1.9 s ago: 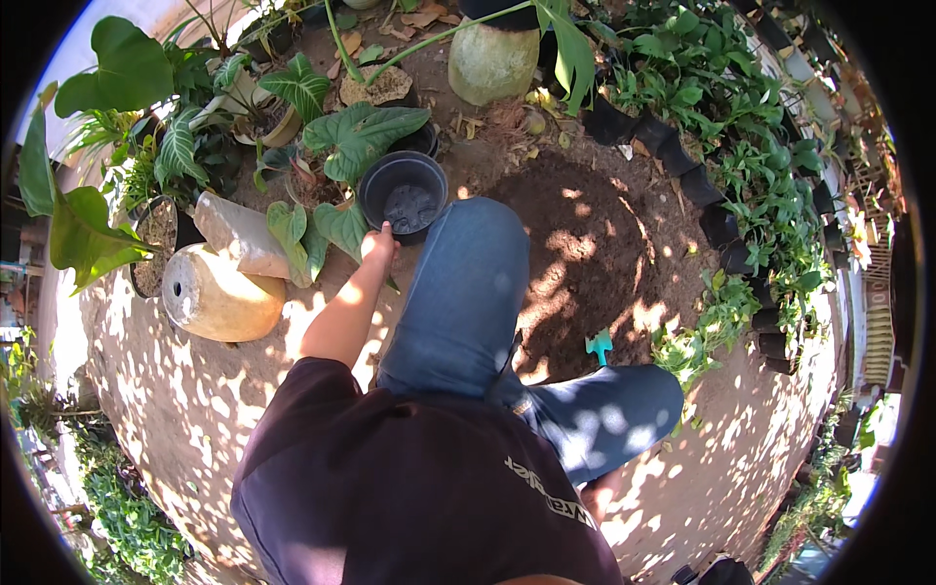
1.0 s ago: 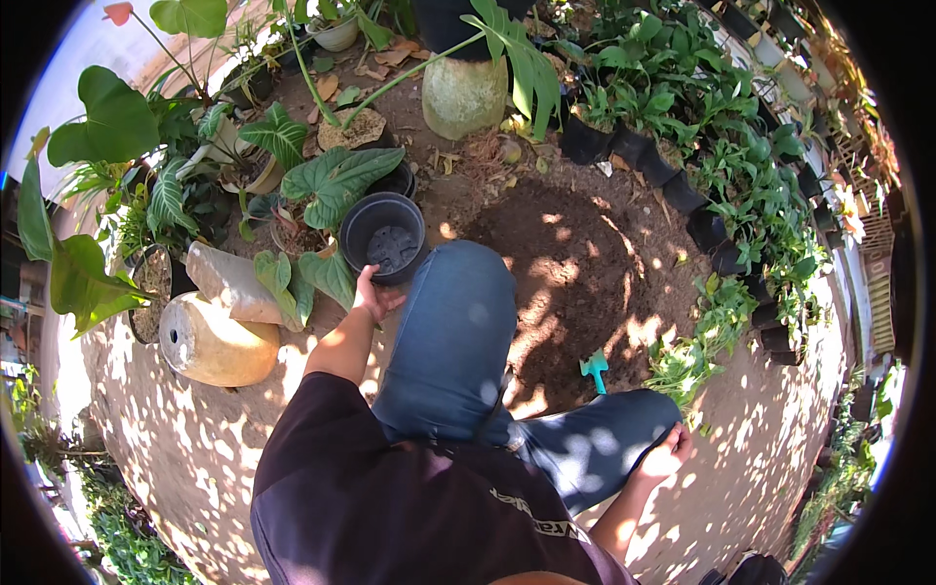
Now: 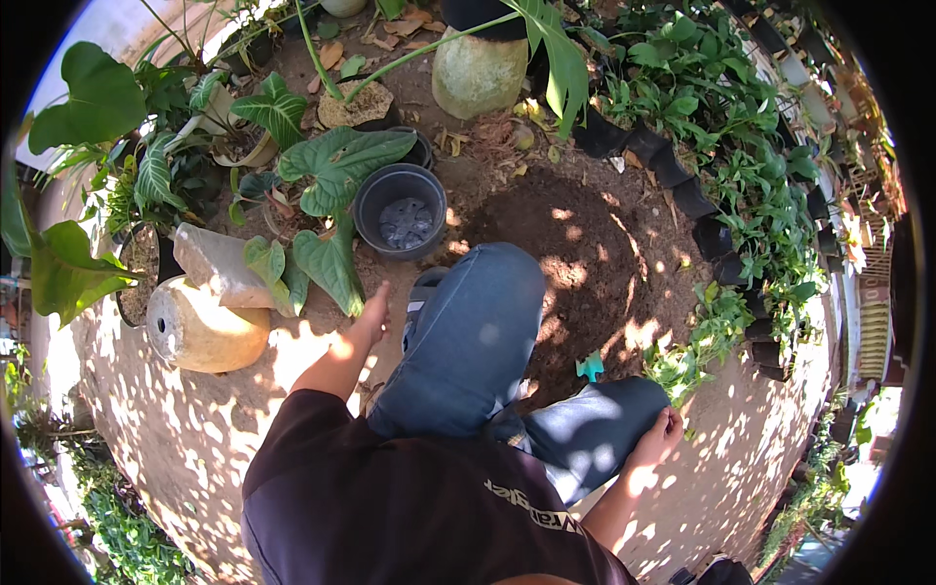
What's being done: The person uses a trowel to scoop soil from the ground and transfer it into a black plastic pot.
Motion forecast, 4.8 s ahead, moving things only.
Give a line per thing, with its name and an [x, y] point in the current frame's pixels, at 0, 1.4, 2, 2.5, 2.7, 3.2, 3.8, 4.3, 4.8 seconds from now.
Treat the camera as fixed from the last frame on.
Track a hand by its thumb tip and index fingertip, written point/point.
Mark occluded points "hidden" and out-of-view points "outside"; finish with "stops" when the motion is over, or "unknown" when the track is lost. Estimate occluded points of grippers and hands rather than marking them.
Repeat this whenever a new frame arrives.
black plastic pot: [399, 211] [399, 211] [399, 211] [399, 211] [399, 211] [399, 211] [399, 211] [397, 208] [400, 182]
left hand: [382, 281]/[381, 297] [437, 246]/[444, 235] outside [573, 493]/[590, 486] [462, 341]/[473, 310] [454, 331]/[447, 283] [385, 256]/[388, 259] [381, 236]/[383, 253] [369, 202]/[377, 217]
right hand: [669, 412]/[669, 410] outside [523, 456]/[512, 435] [639, 318]/[643, 302] [615, 396]/[632, 382] [584, 454]/[619, 445] [580, 464]/[612, 460] [555, 527]/[542, 523] [598, 504]/[593, 502]

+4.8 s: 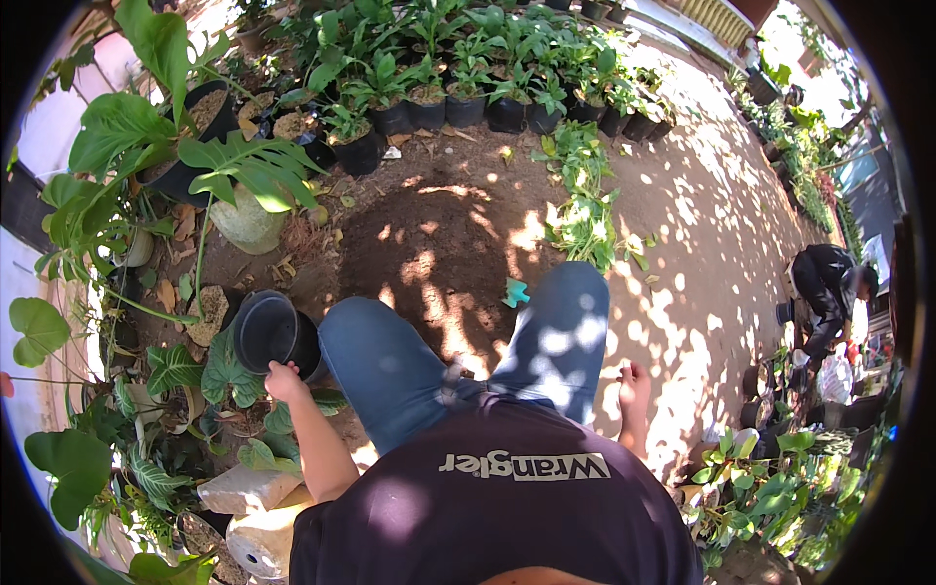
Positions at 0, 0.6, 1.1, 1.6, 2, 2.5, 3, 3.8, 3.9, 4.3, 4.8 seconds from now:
black plastic pot: [272, 333] [307, 197] [384, 192] [379, 178] [377, 184] [361, 187] [369, 203] [364, 196] [364, 195] [359, 206] [319, 228]
teal garden trowel: [515, 294] [515, 294] [515, 294] [517, 293] [520, 302] [508, 284] [507, 273] [563, 236] [575, 235] [586, 241] [593, 268]
left hand: [272, 362]/[286, 365] [296, 252]/[309, 261] [363, 224]/[375, 232] [364, 214]/[373, 223] [361, 224]/[369, 233] [344, 217]/[357, 224] [344, 221]/[355, 233] [349, 208]/[352, 220] [351, 209]/[351, 219] [333, 233]/[335, 238] [298, 252]/[302, 257]
right hand: [626, 364]/[624, 366] [604, 223]/[599, 219] [531, 240]/[538, 243] [537, 299]/[546, 293] [536, 316]/[541, 316] [521, 295]/[523, 295] [523, 276]/[521, 271] [602, 254]/[606, 248] [613, 257]/[618, 250] [612, 267]/[619, 263] [588, 300]/[593, 298]

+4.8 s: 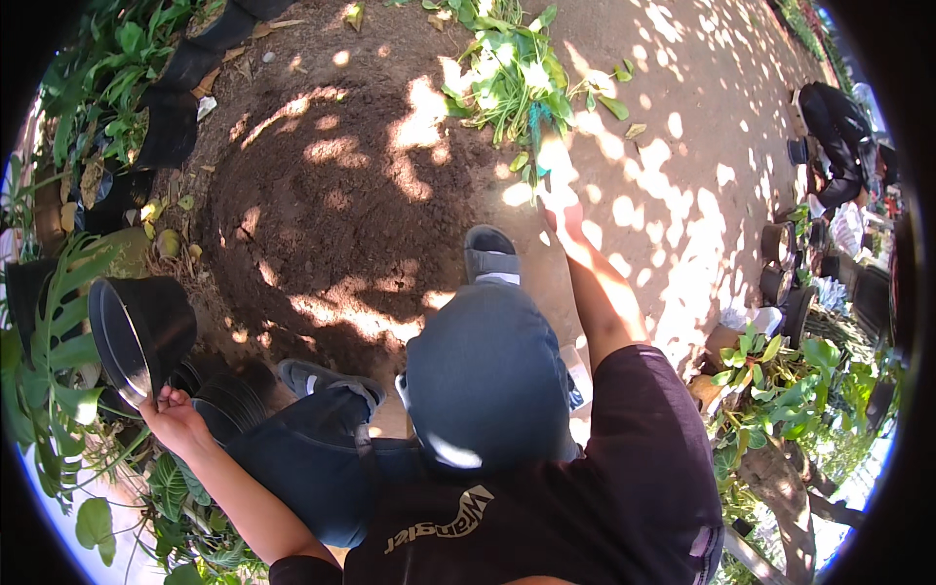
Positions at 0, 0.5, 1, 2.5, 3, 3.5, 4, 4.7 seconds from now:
black plastic pot: [142, 336] [158, 311] [161, 316] [143, 322] [165, 311] [206, 295] [303, 150] [333, 127]
teal garden trowel: [538, 142] [545, 141] [584, 157] [341, 266] [355, 270] stops
pale yellowish round stool: [416, 404] [416, 404] [416, 404] [416, 404] [416, 404] [416, 404] [415, 411] [439, 395]
left hand: [143, 392]/[151, 386] [150, 371]/[158, 365] [155, 375]/[163, 369] [164, 371]/[164, 355] [183, 368]/[177, 346] [208, 350]/[199, 327] [418, 415]/[413, 377] [470, 411]/[457, 386]
right hand: [543, 188]/[550, 180] [539, 183]/[553, 174] [576, 204]/[588, 207] [382, 249]/[397, 257] [361, 229]/[384, 217] [235, 248]/[280, 236] [395, 116]/[412, 126] [396, 95]/[416, 113]

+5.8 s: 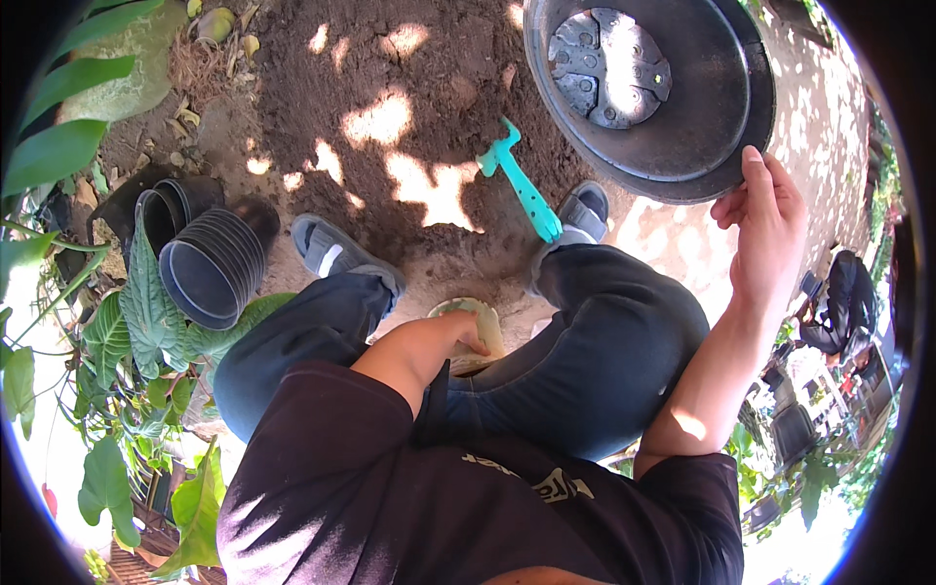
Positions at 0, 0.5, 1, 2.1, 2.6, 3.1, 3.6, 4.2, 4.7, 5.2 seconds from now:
black plastic pot: [646, 85] [694, 99] [525, 120] [154, 279] [185, 248] [197, 221] [182, 222] [88, 242] [76, 251] [109, 204]
teal garden trowel: [513, 173] [513, 173] [513, 173] [503, 164] [509, 157] [524, 186] [548, 204] [491, 176] [474, 157] [476, 164]
left hand: [486, 358]/[474, 307] [489, 323]/[469, 298] [250, 299]/[266, 225] [151, 355]/[157, 334] [163, 324]/[169, 296] [166, 294]/[168, 261] [163, 300]/[159, 263] [131, 323]/[135, 284] [120, 322]/[133, 298] [137, 296]/[145, 263]
right hand: [749, 148]/[727, 158] [766, 186]/[740, 188] [677, 182]/[652, 176] [519, 152]/[541, 169] [521, 147]/[533, 157] [566, 162]/[585, 180] [543, 212]/[538, 222] [461, 196]/[456, 202] [444, 166]/[437, 173] [461, 172]/[452, 181]

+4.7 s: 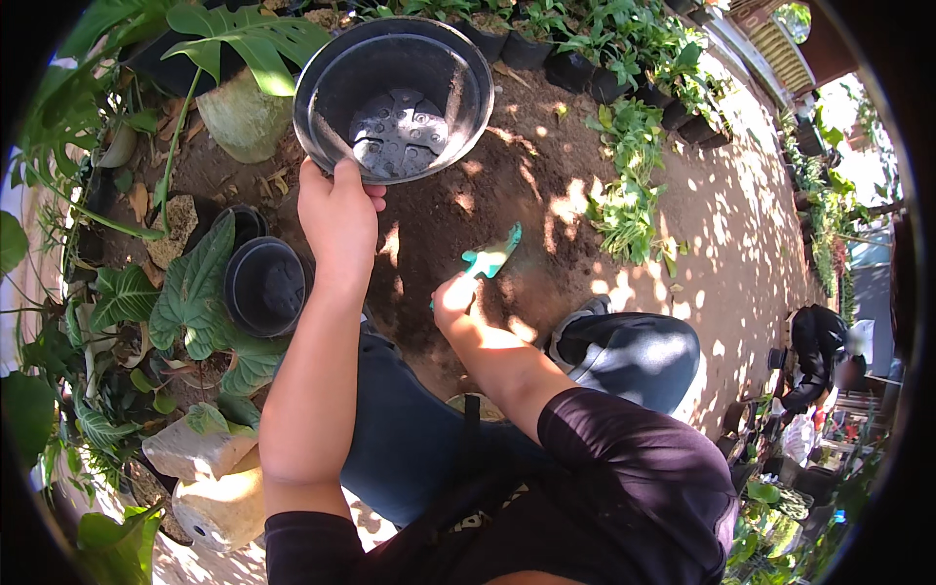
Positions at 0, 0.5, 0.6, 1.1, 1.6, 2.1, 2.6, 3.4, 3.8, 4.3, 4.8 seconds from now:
black plastic pot: [393, 101] [403, 110] [408, 114] [407, 126] [409, 150] [435, 158] [435, 154] [406, 142] [424, 136] [415, 134] [420, 142]
teal garden trowel: [493, 256] [497, 250] [501, 251] [508, 247] [535, 201] [499, 124] [535, 131] [519, 182] [515, 214] [512, 210] [516, 232]
left hand: [344, 157]/[353, 159] [356, 161]/[360, 160] [361, 163]/[363, 161] [366, 170]/[359, 164] [377, 181]/[357, 179] [398, 187]/[392, 188] [391, 186]/[390, 186] [369, 174]/[371, 176] [384, 168]/[384, 169] [377, 167]/[374, 170] [384, 171]/[380, 173]
right hand: [467, 272]/[460, 279] [483, 267]/[474, 277] [486, 267]/[478, 277] [493, 272]/[488, 281] [525, 228]/[519, 238] [521, 192]/[530, 186] [535, 196]/[538, 197] [528, 216]/[534, 221] [513, 246]/[517, 254] [506, 237]/[509, 249] [515, 254]/[511, 267]

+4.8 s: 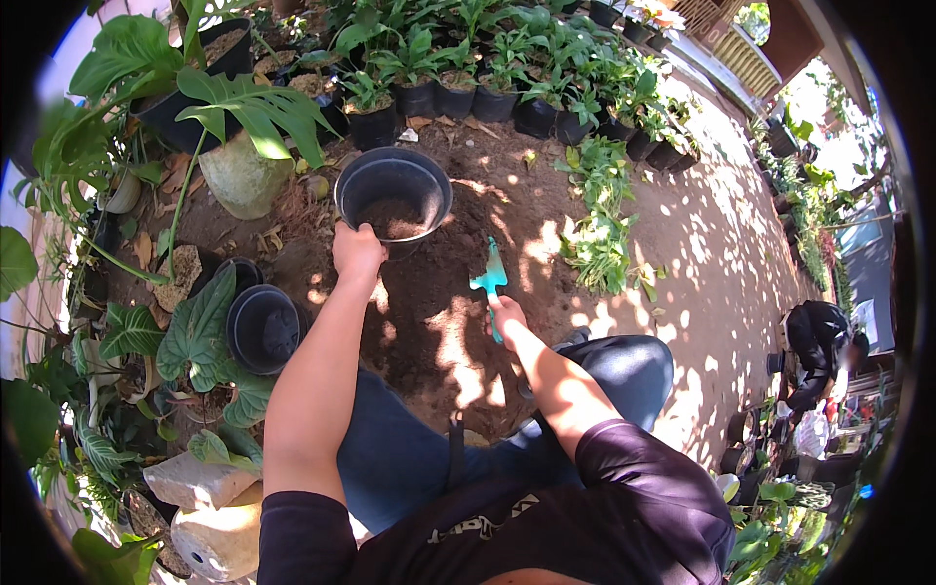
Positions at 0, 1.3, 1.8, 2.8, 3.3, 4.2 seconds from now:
black plastic pot: [393, 197] [395, 198] [390, 192] [384, 226] [377, 249] [381, 249]
teal garden trowel: [491, 275] [534, 248] [519, 218] [501, 169] [467, 154] [513, 173]
left hand: [364, 225]/[361, 227] [362, 224]/[363, 228] [352, 222]/[355, 222] [345, 246]/[334, 234] [328, 269]/[317, 250] [332, 267]/[321, 249]
right hand: [490, 295]/[488, 308] [530, 276]/[528, 286] [528, 250]/[536, 252] [514, 186]/[517, 179] [483, 161]/[484, 160] [543, 178]/[537, 175]

